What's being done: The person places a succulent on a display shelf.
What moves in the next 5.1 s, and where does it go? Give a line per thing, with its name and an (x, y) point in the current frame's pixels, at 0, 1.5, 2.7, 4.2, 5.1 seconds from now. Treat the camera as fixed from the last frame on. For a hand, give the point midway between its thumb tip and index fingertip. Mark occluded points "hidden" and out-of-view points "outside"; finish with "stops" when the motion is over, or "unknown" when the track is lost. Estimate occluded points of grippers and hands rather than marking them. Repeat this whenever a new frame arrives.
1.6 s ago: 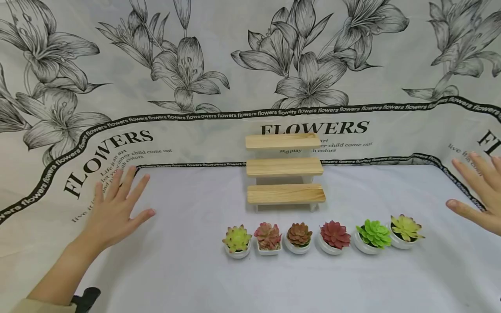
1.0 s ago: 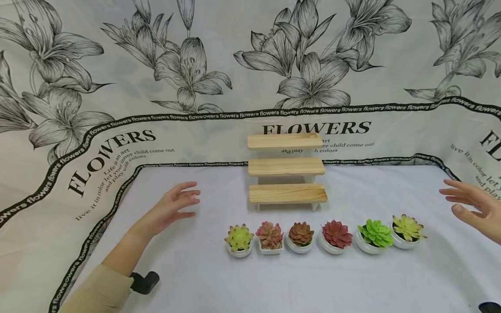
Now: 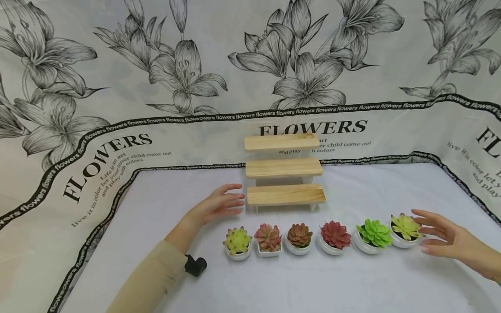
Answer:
yellow-green succulent in round white pot: (406, 231) (405, 231) (410, 223) (370, 155) (342, 136)
right hand: (420, 224) (406, 226) (419, 218) (378, 158) (349, 135)

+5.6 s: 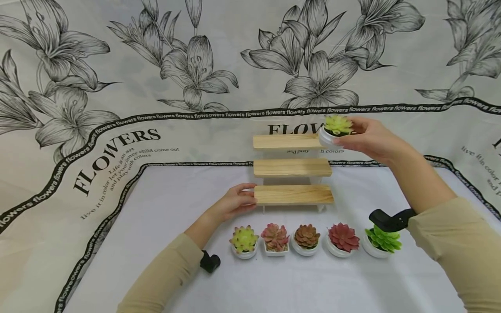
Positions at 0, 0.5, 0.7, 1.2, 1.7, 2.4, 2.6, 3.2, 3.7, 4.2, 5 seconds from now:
yellow-green succulent in round white pot: (335, 130) (317, 128) (307, 129) (290, 130) (277, 131) (272, 131) stops
right hand: (341, 131) (322, 129) (313, 128) (297, 129) (285, 129) (280, 129) (281, 128) (288, 128) (310, 128) (330, 129) (365, 150)

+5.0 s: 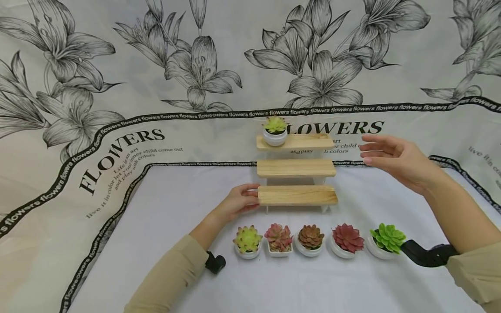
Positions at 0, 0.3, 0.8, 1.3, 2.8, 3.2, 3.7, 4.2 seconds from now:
bright green succulent in round white pot: (386, 241) (386, 241) (386, 241) (386, 241) (386, 241) (392, 241) (388, 234) (390, 224)
right hand: (370, 150) (377, 162) (391, 182) (398, 204) unknown

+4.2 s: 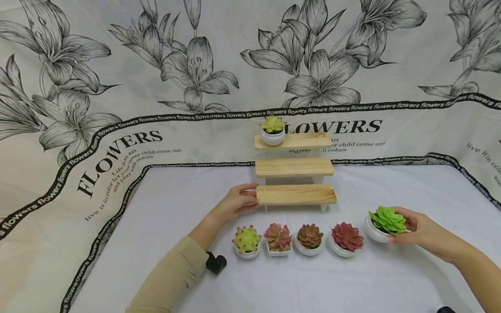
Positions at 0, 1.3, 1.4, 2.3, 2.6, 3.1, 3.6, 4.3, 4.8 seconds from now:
bright green succulent in round white pot: (385, 224) (378, 182) (376, 177) (360, 151) (349, 150) (329, 138) (319, 130) (315, 129) (315, 129)
right hand: (390, 220) (384, 183) (382, 179) (364, 152) (353, 150) (333, 138) (323, 130) (320, 128) (335, 131)

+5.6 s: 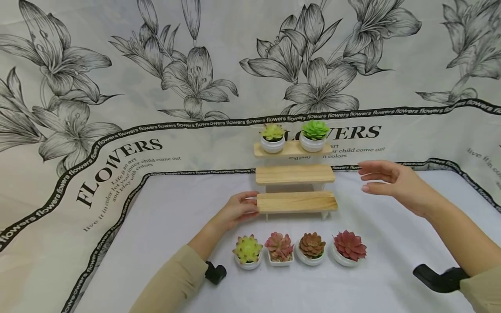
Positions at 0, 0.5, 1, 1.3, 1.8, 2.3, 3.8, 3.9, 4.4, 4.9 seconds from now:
dark red succulent in round white pot: (348, 249) (348, 249) (348, 249) (348, 249) (349, 248) (349, 247) (342, 210) (342, 207) (335, 194) (315, 178)
right hand: (366, 177) (374, 218) (370, 235) (366, 241) (359, 246) (354, 246) (351, 207) (350, 204) (342, 192) (321, 177)

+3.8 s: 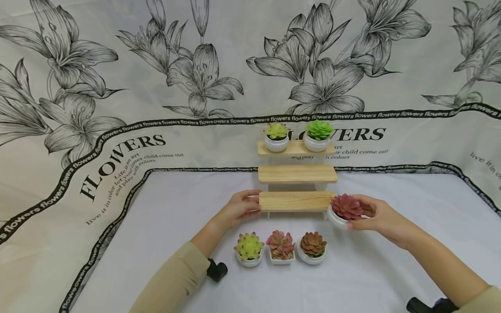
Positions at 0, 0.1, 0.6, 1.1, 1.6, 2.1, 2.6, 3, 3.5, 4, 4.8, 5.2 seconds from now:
dark red succulent in round white pot: (344, 211) (344, 208) (338, 195) (318, 178) (297, 166) (288, 165) (282, 165) stops
right hand: (353, 208) (353, 206) (344, 193) (324, 178) (305, 166) (295, 166) (290, 166) (296, 165) (311, 164) (328, 190) (328, 236) (324, 244)

